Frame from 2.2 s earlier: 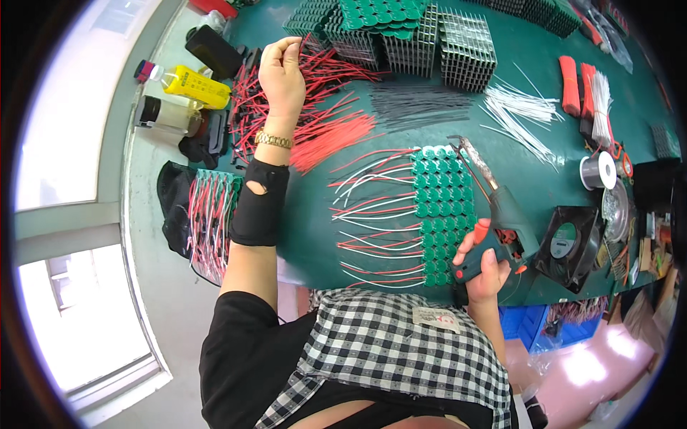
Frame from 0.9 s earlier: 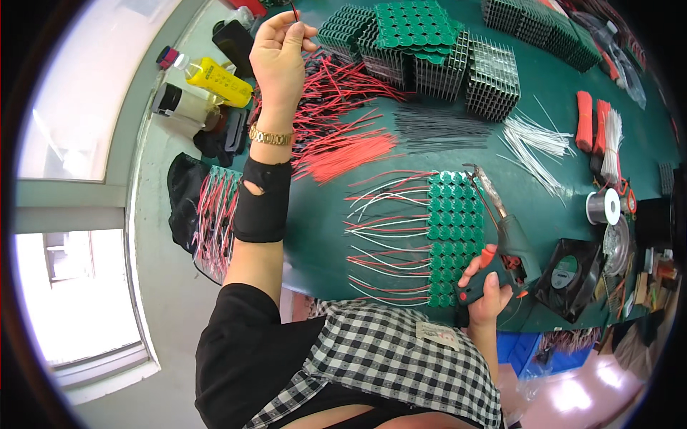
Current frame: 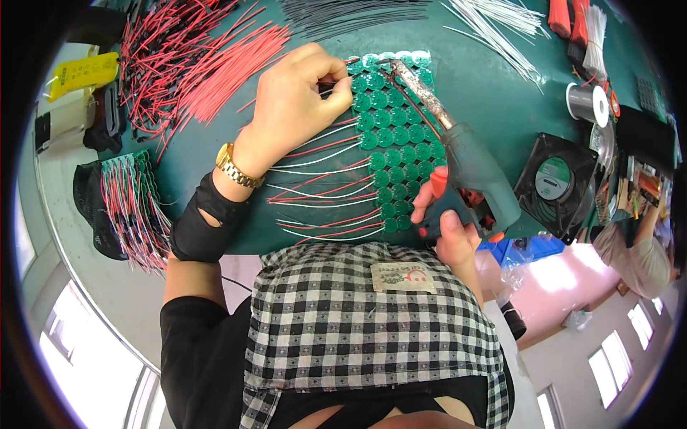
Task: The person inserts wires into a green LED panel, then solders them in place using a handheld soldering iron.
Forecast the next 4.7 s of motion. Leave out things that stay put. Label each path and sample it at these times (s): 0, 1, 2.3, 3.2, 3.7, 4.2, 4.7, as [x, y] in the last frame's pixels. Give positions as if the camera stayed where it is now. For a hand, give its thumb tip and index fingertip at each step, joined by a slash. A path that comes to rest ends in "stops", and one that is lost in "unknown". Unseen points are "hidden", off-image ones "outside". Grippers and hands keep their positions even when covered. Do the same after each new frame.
green soldering gun: [464, 150] [445, 161] [458, 168] [480, 169] [482, 161] [474, 168] [465, 178]
red and black connector wire: [327, 84] [331, 87] [333, 86] [342, 84] [317, 83] [294, 83] [294, 83]
left hand: [343, 82]/[339, 79] [342, 82]/[339, 81] [347, 81]/[343, 78] [348, 80]/[344, 76] [349, 77]/[344, 73] [257, 7]/[250, 6] outside
right hand: [445, 217]/[438, 170] [420, 226]/[415, 206] [426, 224]/[433, 179] [438, 224]/[449, 179] [452, 220]/[457, 174] [441, 227]/[448, 184] [433, 234]/[442, 189]

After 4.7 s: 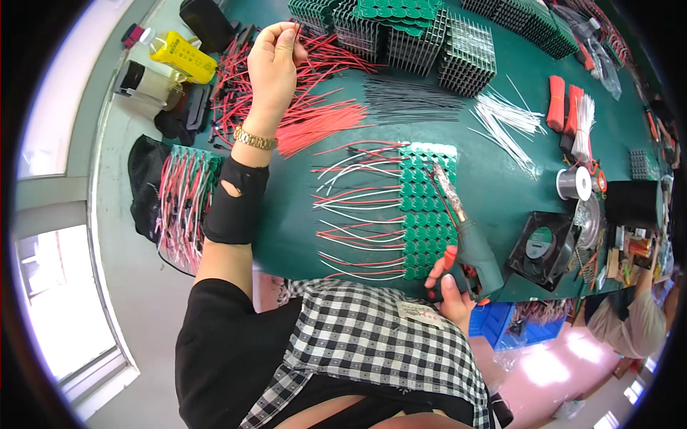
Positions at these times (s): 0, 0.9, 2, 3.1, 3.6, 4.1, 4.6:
green soldering gun: [470, 236] [456, 232] [475, 236] [469, 238] [457, 233] [448, 237] [478, 239]
red and black connector wire: [297, 32] [389, 164] stops
left hand: [295, 34]/[299, 31] [399, 167]/[396, 162] [399, 169]/[399, 164] stops
right hand: [443, 277]/[452, 244] [431, 272]/[434, 261] [445, 275]/[452, 247] [440, 276]/[450, 244] [431, 270]/[432, 263] [420, 276]/[423, 268] [446, 278]/[453, 247]

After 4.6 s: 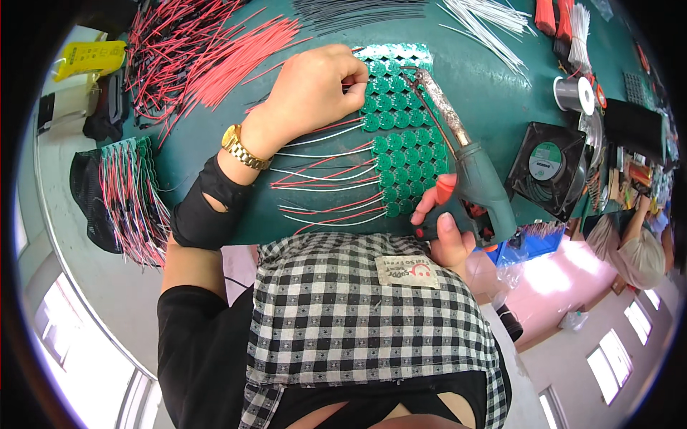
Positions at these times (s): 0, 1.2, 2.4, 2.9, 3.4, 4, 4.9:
green soldering gun: [473, 164] [489, 175] [463, 188] [437, 201] [439, 193] [447, 193] [455, 201]
red and black connector wire: hidden hidden [338, 108] [346, 114] [350, 116] stops
left hand: [357, 84]/[357, 84] [348, 38]/[345, 17] [355, 104]/[353, 100] [357, 113]/[353, 109] [363, 115]/[358, 111] [364, 112]/[359, 108] [360, 110]/[355, 106]
right hand: [440, 218]/[443, 175] [456, 218]/[462, 183] [430, 231]/[434, 193] [407, 243]/[409, 226] [411, 238]/[411, 226] [420, 239]/[422, 210] [421, 243]/[429, 204]

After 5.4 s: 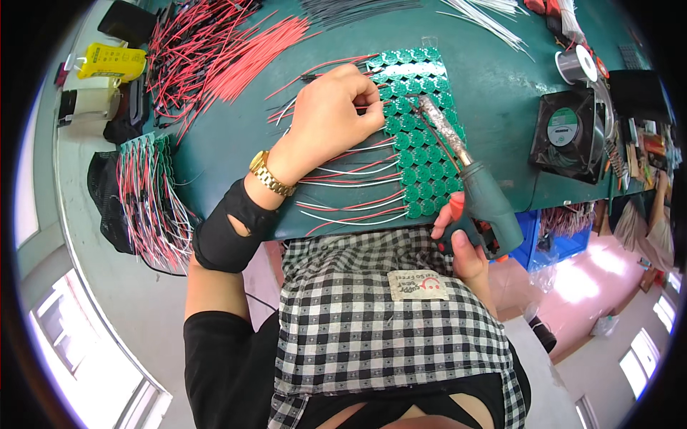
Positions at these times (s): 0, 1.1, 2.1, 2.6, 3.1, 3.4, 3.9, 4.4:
green soldering gun: [479, 182] [468, 176] [485, 184] [492, 186] [485, 182] [483, 183] [481, 203] [469, 203]
red and black connector wire: [363, 107] [370, 104] [376, 101] [346, 110] [317, 120] [317, 120] hidden hidden
red and black connector wire: hidden hidden hidden hidden hidden outside [356, 129] [367, 120]
left hand: [373, 105]/[368, 101] [382, 104]/[380, 99] [381, 102]/[380, 100] [364, 64]/[357, 63] outside outside [375, 128]/[367, 125] [378, 117]/[373, 116]
right hand: [452, 234]/[455, 191] [448, 225]/[446, 212] [456, 232]/[459, 193] [459, 232]/[468, 192] [455, 231]/[461, 190] [455, 232]/[458, 190] [456, 251]/[458, 205] [443, 246]/[443, 215]

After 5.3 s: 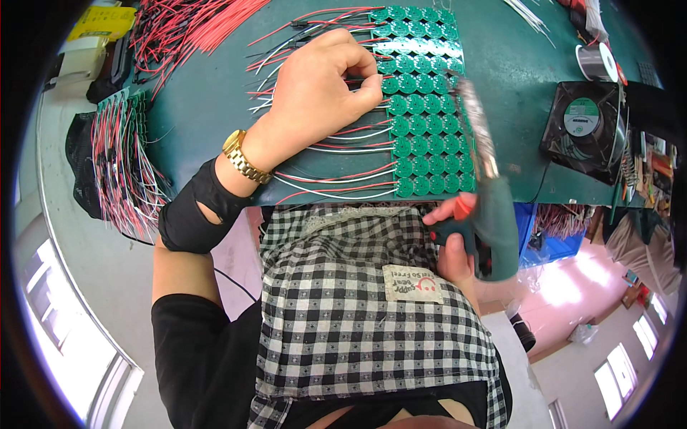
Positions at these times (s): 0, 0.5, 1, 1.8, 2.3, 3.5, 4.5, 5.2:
green soldering gun: [493, 198] [471, 190] [474, 197] [484, 189] [511, 209] [497, 192] [492, 198] [545, 167]
red and black connector wire: [357, 79] [361, 82] [360, 81] [363, 80] [361, 81] [298, 95] [298, 95] hidden
left hand: [371, 78]/[365, 73] [376, 84]/[370, 79] [374, 81]/[365, 75] [375, 80]/[365, 74] [376, 82]/[368, 80] outside unknown
right hand: [452, 241]/[461, 193] [436, 233]/[439, 200] [432, 233]/[438, 201] [446, 232]/[450, 194] [472, 247]/[484, 196] [465, 239]/[469, 192] [460, 243]/[464, 195] [462, 196]/[502, 154]

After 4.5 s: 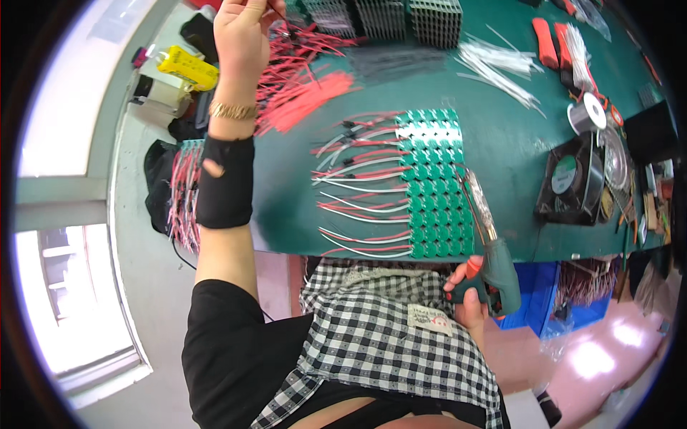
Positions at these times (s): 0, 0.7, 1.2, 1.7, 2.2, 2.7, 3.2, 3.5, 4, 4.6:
green soldering gun: [496, 255] [531, 220] [533, 214] [520, 216] [484, 263] [481, 265] [479, 265] [492, 268] [477, 262] [517, 278]
red and black connector wire: [277, 15] [426, 248] [460, 237] [448, 241] [401, 177] stops
left hand: outside [466, 232]/[451, 239] [464, 224]/[457, 232] [436, 230]/[440, 223] [414, 178]/[410, 176] stops
right hand: [469, 293]/[474, 256] [465, 251]/[497, 216] [467, 244]/[500, 217] [456, 248]/[487, 220] [452, 295]/[453, 274] [455, 298]/[452, 276] [452, 297]/[452, 273] [465, 301]/[470, 267] [453, 297]/[459, 265] [481, 306]/[493, 267]

